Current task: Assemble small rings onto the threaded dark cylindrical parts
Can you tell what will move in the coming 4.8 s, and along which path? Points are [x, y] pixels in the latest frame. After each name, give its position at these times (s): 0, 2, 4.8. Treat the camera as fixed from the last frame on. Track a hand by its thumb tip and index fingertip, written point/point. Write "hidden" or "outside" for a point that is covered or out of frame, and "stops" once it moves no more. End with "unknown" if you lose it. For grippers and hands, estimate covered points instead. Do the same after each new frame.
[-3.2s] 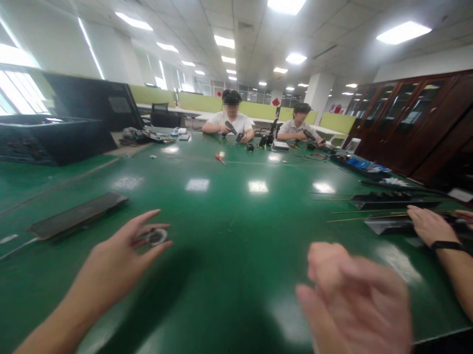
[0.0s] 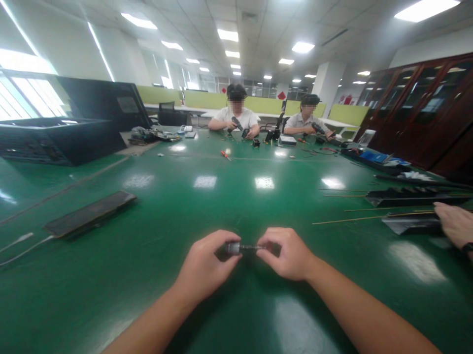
small metal ring: [258, 248] [242, 271] hidden
left hand: [236, 253]/[239, 244] [200, 278]/[200, 252] [190, 258]/[191, 231]
right hand: [259, 252]/[259, 253] [241, 282]/[236, 274] [250, 273]/[241, 247]

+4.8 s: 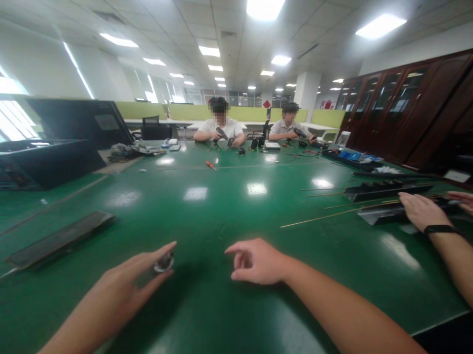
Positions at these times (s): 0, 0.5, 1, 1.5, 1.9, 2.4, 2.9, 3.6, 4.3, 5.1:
dark threaded cylindrical part: [163, 264] [225, 260] [219, 256] [224, 261] [223, 260] [221, 259] [219, 258] [215, 255] [212, 255] hidden
left hand: [168, 275]/[170, 248] [225, 266]/[232, 250] [221, 263]/[222, 249] [226, 268]/[229, 257] [225, 267]/[228, 254] [225, 266]/[226, 252] [222, 265]/[223, 251] [217, 261]/[218, 249] [214, 259]/[215, 250] unknown
right hand: [231, 283]/[223, 257] [242, 270]/[234, 253] [241, 259]/[236, 251] [232, 269]/[230, 265] [232, 265]/[230, 263] [234, 262]/[232, 260] [235, 260]/[233, 259] [237, 258]/[235, 256] stops

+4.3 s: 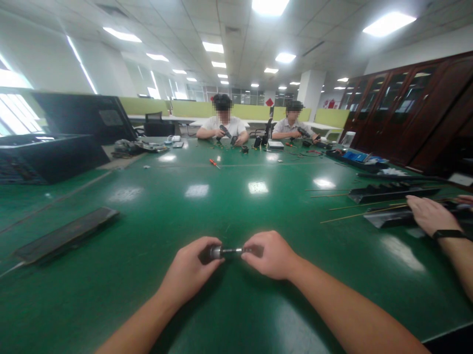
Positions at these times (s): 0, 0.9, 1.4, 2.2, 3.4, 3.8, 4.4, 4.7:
small metal ring: [243, 251] [244, 250] [231, 271] hidden hidden hidden hidden hidden
right hand: [243, 257]/[242, 255] [242, 257]/[239, 253] [232, 280]/[225, 276] [238, 281]/[227, 267] [239, 289]/[228, 271] [242, 258]/[237, 246] [254, 253]/[239, 234] [241, 264]/[236, 247]

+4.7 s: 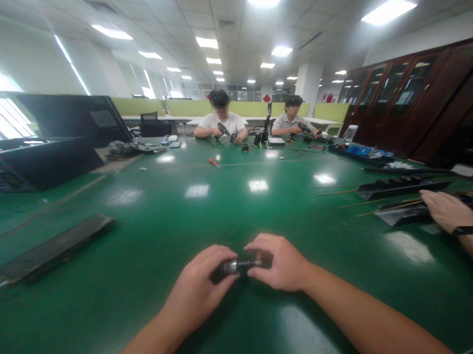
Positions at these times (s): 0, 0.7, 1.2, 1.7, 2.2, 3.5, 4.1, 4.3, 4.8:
right hand: [250, 274]/[244, 255] [248, 277]/[247, 273] [248, 276]/[248, 274] [249, 275]/[250, 272] [250, 274]/[250, 272] [252, 271]/[252, 268] stops

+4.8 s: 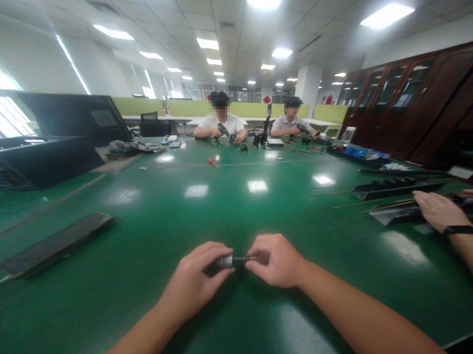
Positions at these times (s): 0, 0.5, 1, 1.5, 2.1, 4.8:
right hand: [248, 264]/[248, 263] [250, 263]/[250, 262] [251, 261]/[252, 261] [252, 261]/[253, 259] [251, 261]/[252, 259] [238, 338]/[220, 306]

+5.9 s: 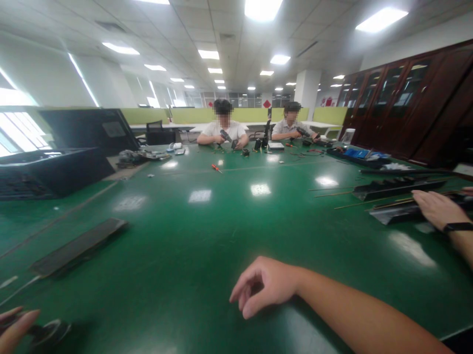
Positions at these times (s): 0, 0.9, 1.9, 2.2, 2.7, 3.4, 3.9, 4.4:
dark threaded cylindrical part: hidden [169, 245] [236, 265] stops
right hand: [248, 333]/[230, 306] [243, 270]/[240, 264] [253, 270]/[246, 263] [252, 272]/[246, 267] [250, 269]/[248, 270] [249, 271]/[250, 271] stops

